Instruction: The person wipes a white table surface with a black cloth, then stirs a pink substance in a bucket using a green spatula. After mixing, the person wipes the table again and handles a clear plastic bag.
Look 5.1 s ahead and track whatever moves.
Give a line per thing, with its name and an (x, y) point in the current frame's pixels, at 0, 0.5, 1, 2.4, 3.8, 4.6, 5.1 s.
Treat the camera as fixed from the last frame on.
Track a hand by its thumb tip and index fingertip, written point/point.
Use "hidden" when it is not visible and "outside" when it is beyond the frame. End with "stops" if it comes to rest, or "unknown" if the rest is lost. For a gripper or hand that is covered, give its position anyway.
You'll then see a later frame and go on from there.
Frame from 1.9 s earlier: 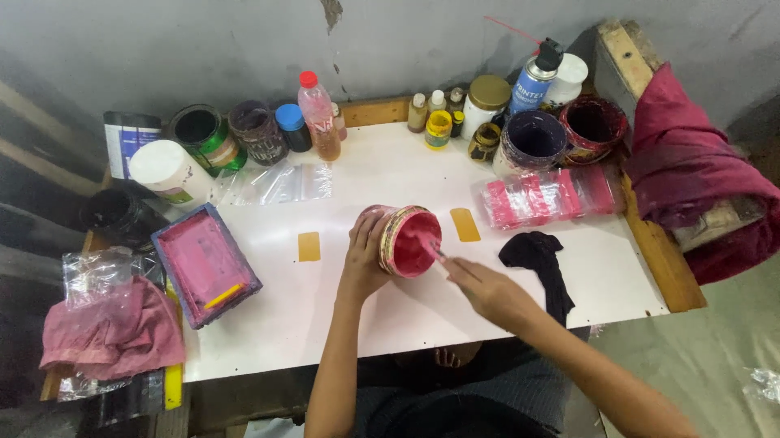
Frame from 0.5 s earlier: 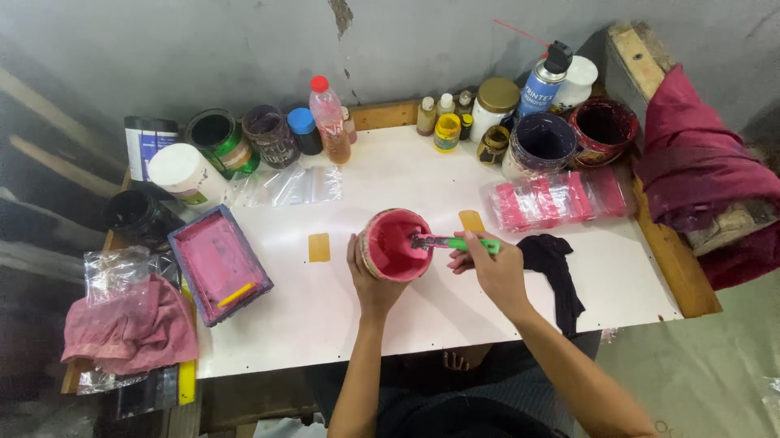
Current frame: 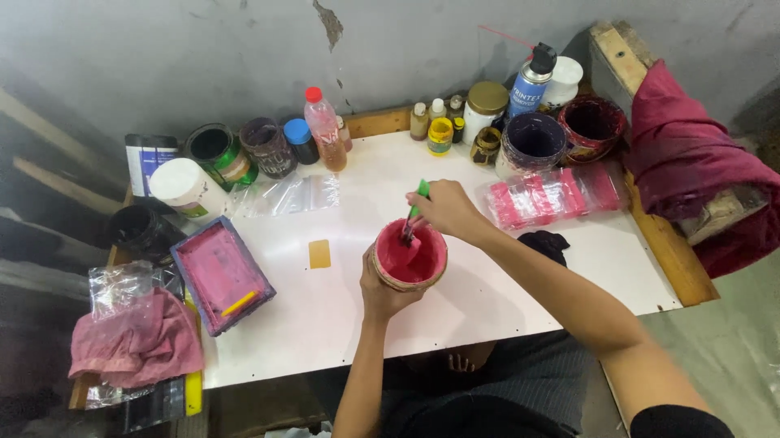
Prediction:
small bucket of pink paint: (409, 257) (414, 268) (398, 258) (392, 255) (403, 251) (397, 253) (393, 248)
green-handled spatula: (414, 214) (391, 236) (418, 224) (414, 266) (445, 265) (435, 245) (387, 266)
left hand: (430, 280)/(384, 239) (430, 299)/(390, 243) (427, 274)/(374, 242) (418, 270)/(354, 242) (408, 260)/(385, 244) (418, 263)/(370, 239) (399, 265)/(364, 244)
right hand: (401, 207)/(420, 223) (375, 236)/(390, 250) (409, 214)/(422, 230) (425, 274)/(406, 272) (456, 261)/(446, 261) (437, 237)/(435, 244) (386, 272)/(379, 267)

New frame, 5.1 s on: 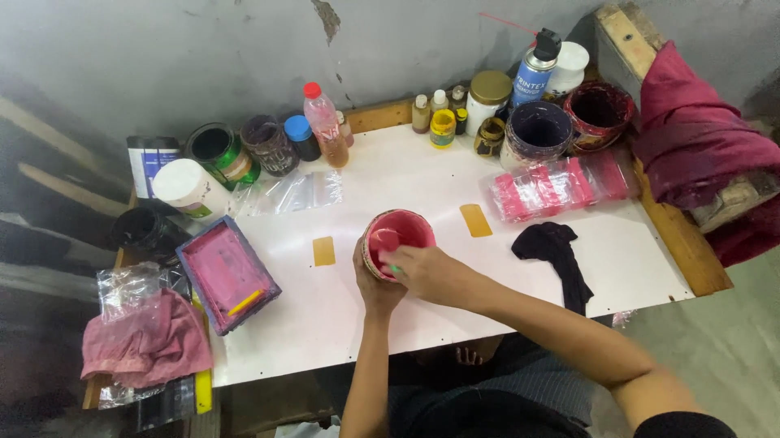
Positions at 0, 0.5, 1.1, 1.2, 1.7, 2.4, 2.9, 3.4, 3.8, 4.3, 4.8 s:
small bucket of pink paint: (397, 242) (401, 246) (402, 249) (405, 250) (401, 250) (388, 246) (395, 247) (402, 251) (406, 255) (410, 257) (414, 258)
green-handled spatula: (391, 262) (414, 265) (433, 271) (435, 258) (433, 261) (438, 250) (430, 267) (433, 268) (436, 267) (428, 284) (439, 266)
left hand: (405, 259)/(369, 239) (425, 267)/(366, 237) (431, 262)/(372, 232) (428, 262)/(378, 237) (425, 266)/(375, 236) (420, 258)/(363, 233) (425, 264)/(366, 235) (432, 274)/(370, 237) (433, 280)/(376, 239) (435, 282)/(383, 243) (431, 273)/(388, 244)
right hand: (390, 267)/(384, 263) (422, 278)/(407, 263) (442, 286)/(429, 274) (448, 273)/(431, 260) (442, 255)/(430, 257) (473, 245)/(454, 246) (441, 272)/(430, 265) (434, 273)/(427, 266) (437, 271)/(429, 265) (433, 302)/(426, 289) (455, 286)/(442, 275)

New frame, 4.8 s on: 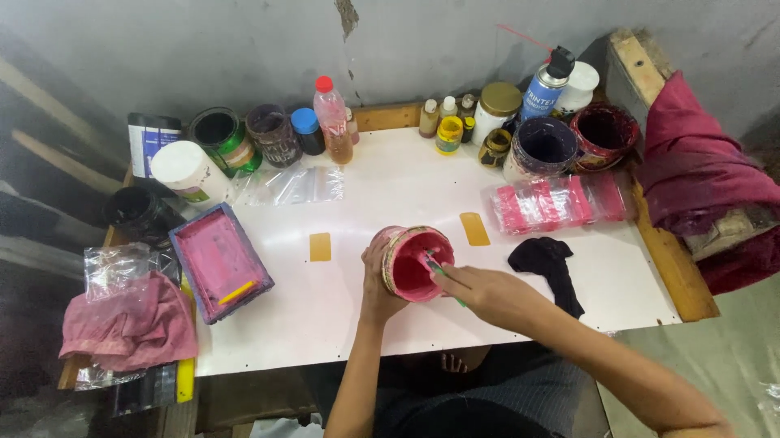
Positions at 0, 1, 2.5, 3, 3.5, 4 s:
small bucket of pink paint: (413, 262) (405, 255) (388, 250) (395, 249) stops
green-handled spatula: (439, 271) (432, 274) (451, 258) (439, 267) (440, 272) (406, 124)
left hand: (428, 278)/(389, 245) (427, 272)/(379, 238) (421, 264)/(363, 233) (424, 269)/(364, 235) stops
right hand: (453, 292)/(441, 281) (452, 277)/(439, 269) (482, 281)/(464, 267) (457, 281)/(444, 270) (450, 281)/(439, 271) (458, 264)/(475, 228)

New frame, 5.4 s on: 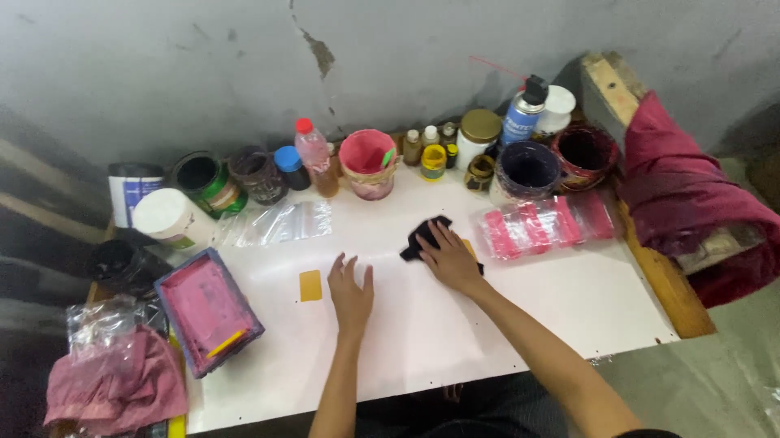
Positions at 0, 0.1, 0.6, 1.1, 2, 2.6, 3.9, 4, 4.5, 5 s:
black cloth: (428, 240) (411, 229) (364, 237) (348, 257) (429, 308) (390, 316) (409, 331) (428, 334) (400, 286) (426, 211)
left hand: (369, 268)/(355, 258) (368, 276)/(353, 264) (340, 282)/(326, 276) (335, 283)/(340, 280) (357, 279)/(360, 288) (348, 282)/(351, 286) (337, 286)/(354, 292) (341, 285)/(354, 289) (342, 285)/(352, 292) (348, 280)/(358, 293)
right hand: (421, 255)/(415, 239) (399, 240)/(397, 224) (362, 252)/(355, 235) (345, 274)/(335, 257) (420, 321)/(428, 322) (379, 339)/(370, 322) (398, 364)/(391, 338) (422, 351)/(417, 342) (371, 316)/(376, 281) (391, 212)/(413, 194)

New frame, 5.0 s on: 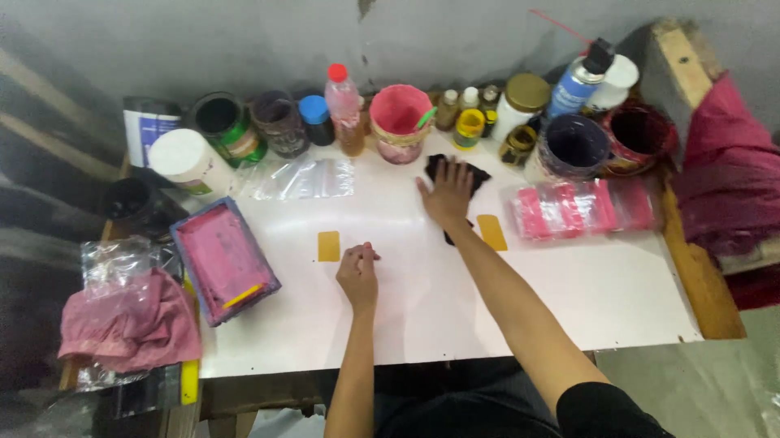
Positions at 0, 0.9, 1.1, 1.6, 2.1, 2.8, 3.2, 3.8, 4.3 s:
black cloth: (456, 181) (305, 233) (297, 229) (328, 229) (375, 244) (491, 274) (581, 255) (592, 274) (592, 274)
left hand: (367, 245)/(376, 259) (313, 283)/(344, 295) (312, 279)/(344, 291) (319, 273)/(352, 288) (364, 259)/(356, 252) (350, 212)/(332, 204) (306, 188)/(298, 189) (321, 184)/(304, 176) (265, 176)/(252, 170)
right hand: (417, 179)/(441, 162) (289, 260)/(284, 239) (286, 246)/(277, 235) (312, 246)/(304, 229) (367, 274)/(359, 272) (484, 296)/(471, 280) (578, 262)/(575, 249) (512, 271)/(509, 256) (514, 270)/(510, 256)

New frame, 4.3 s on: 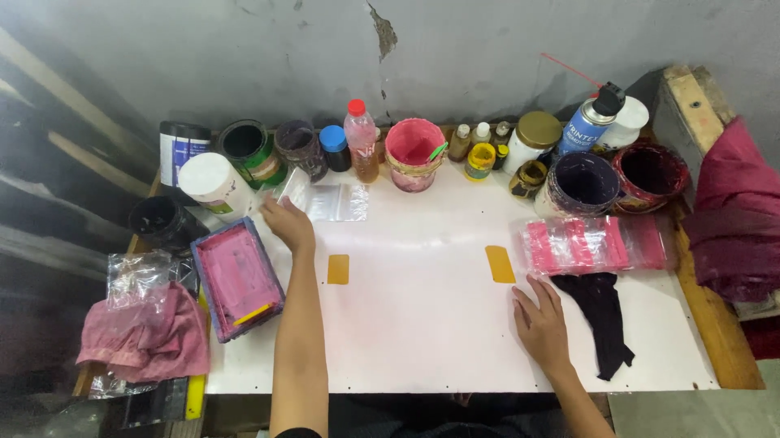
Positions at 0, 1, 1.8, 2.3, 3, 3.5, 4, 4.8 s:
clear plastic bag strip: (311, 197) (319, 201) (327, 198) (329, 199) (318, 200) (316, 199) (328, 202) (420, 258)
left hand: (282, 199)/(270, 192) (336, 208)/(339, 198) (334, 208)/(322, 197) (342, 209)/(329, 201) (335, 208)/(317, 194) (319, 206)/(319, 201) (291, 206)/(291, 201) (361, 249)/(348, 248)
right hand: (518, 304)/(515, 289) (506, 296)/(501, 284) (343, 212)/(340, 199) (346, 213)/(349, 202) (329, 200)/(331, 197) (328, 205)/(332, 209) (392, 216)/(373, 218) (490, 277)/(491, 270)

